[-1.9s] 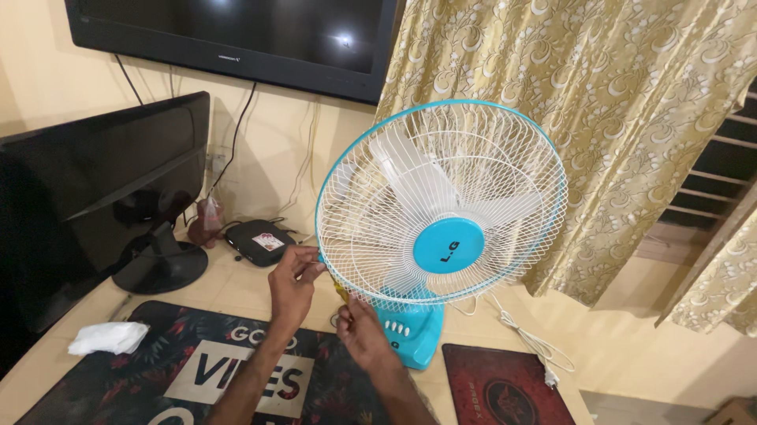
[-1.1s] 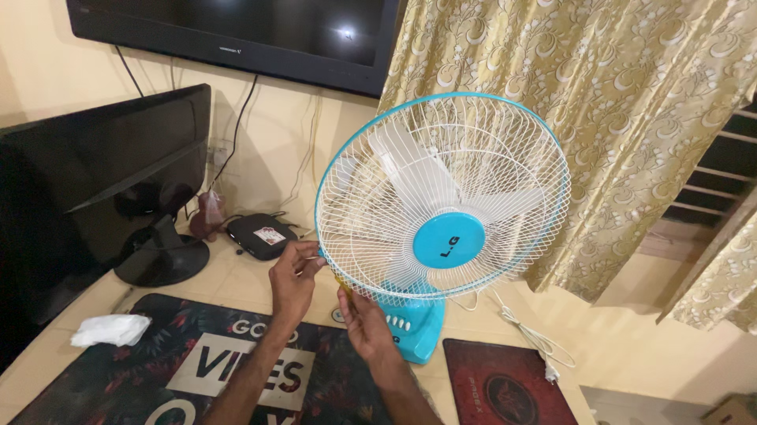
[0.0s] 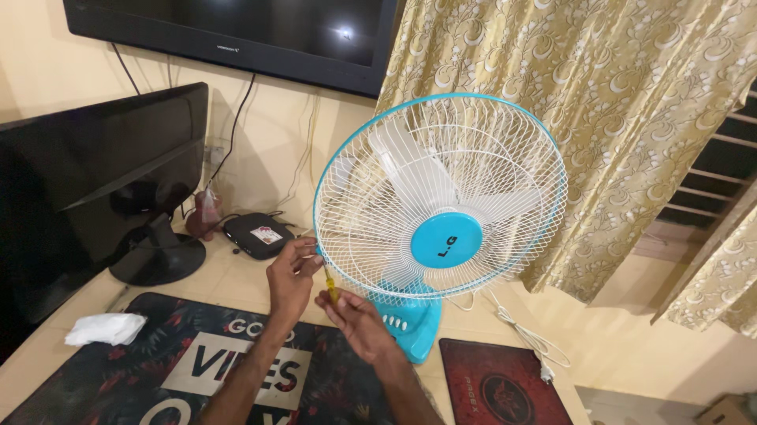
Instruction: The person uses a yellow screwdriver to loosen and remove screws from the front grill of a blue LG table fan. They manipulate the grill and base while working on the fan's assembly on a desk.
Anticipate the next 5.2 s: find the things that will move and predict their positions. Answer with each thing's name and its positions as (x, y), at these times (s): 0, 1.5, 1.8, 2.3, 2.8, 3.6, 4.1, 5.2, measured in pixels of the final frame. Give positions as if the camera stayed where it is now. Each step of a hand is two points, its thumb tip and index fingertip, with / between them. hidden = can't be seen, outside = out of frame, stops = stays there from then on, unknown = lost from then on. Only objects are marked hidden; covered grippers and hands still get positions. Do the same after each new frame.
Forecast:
right hand: (338, 300)/(328, 294) (348, 286)/(340, 280) (347, 285)/(340, 278) (349, 288)/(348, 280) (351, 289)/(346, 281) (344, 293)/(328, 294) (344, 292)/(341, 284) (351, 291)/(345, 279)

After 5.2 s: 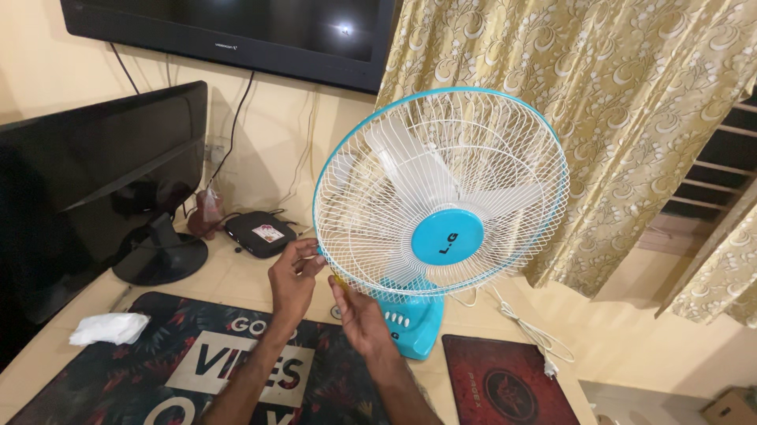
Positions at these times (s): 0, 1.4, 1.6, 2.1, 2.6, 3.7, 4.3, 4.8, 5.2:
yellow screwdriver: (338, 281) (342, 282) (344, 284) (340, 284) (339, 285) (343, 286) (359, 295) (390, 305) (427, 312)
left hand: (321, 258)/(316, 242) (322, 256)/(314, 242) (321, 257)/(315, 242) (322, 256)/(315, 240) (322, 255)/(314, 240) (322, 255)/(317, 242) (321, 256)/(315, 241) (340, 258)/(313, 220) (348, 257)/(315, 225)
right hand: (352, 289)/(345, 277) (355, 292)/(352, 286) (357, 293)/(354, 286) (353, 295)/(348, 290) (353, 299)/(340, 298) (355, 291)/(350, 279) (373, 297)/(366, 289) (400, 292)/(401, 288) (415, 306)/(427, 306)

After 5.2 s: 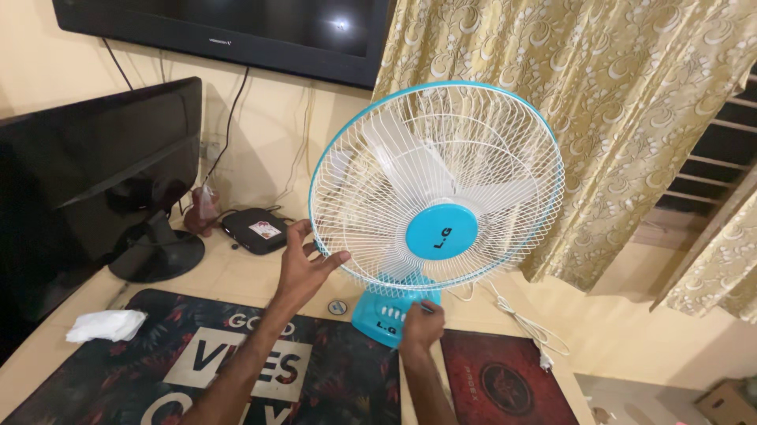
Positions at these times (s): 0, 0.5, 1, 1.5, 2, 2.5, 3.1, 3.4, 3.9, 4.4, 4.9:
blue and white LG table fan: (435, 217) (435, 215) (434, 215) (423, 206) (406, 193) (385, 194) (371, 236) (373, 250) stops
yellow screwdriver: (425, 308) hidden hidden hidden (433, 361) hidden hidden hidden hidden (439, 342) (399, 349)
left hand: (346, 253)/(313, 222) (361, 256)/(328, 215) (364, 260)/(328, 210) (355, 252)/(337, 213) (336, 242)/(308, 203) (317, 254)/(298, 218) (326, 300)/(318, 289) (334, 312)/(327, 303) (342, 311)/(326, 302) (340, 306)/(328, 300) (336, 318)/(335, 306)
right hand: (412, 302)/(425, 302) (405, 310)/(427, 326) (417, 312)/(420, 322) (409, 315)/(414, 327) (420, 307)/(421, 306) (457, 293)/(460, 289) (490, 293)/(500, 291) (495, 294)/(506, 297) (501, 265)/(515, 261) (452, 306)/(447, 303) (415, 353)/(419, 339)

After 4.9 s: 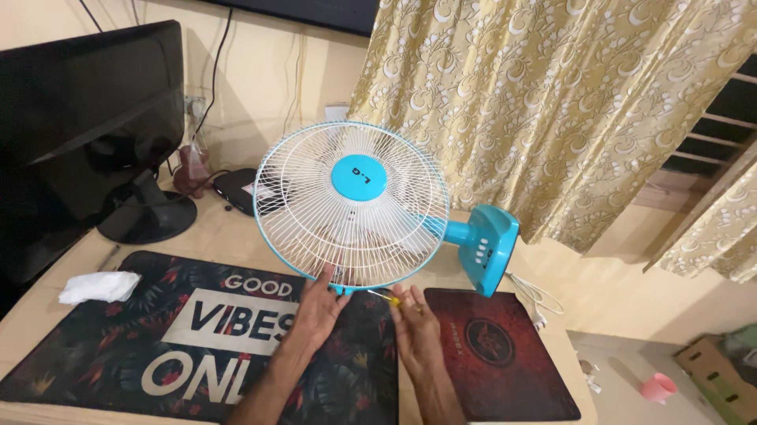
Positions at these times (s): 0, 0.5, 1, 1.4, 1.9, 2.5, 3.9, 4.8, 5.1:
right hand: (408, 303)/(412, 290) (407, 302)/(400, 299) (405, 296)/(401, 296) (405, 296)/(404, 290) (405, 288)/(403, 282) (397, 297)/(402, 277) (403, 297)/(409, 281) (404, 296)/(406, 286) (407, 301)/(410, 289)

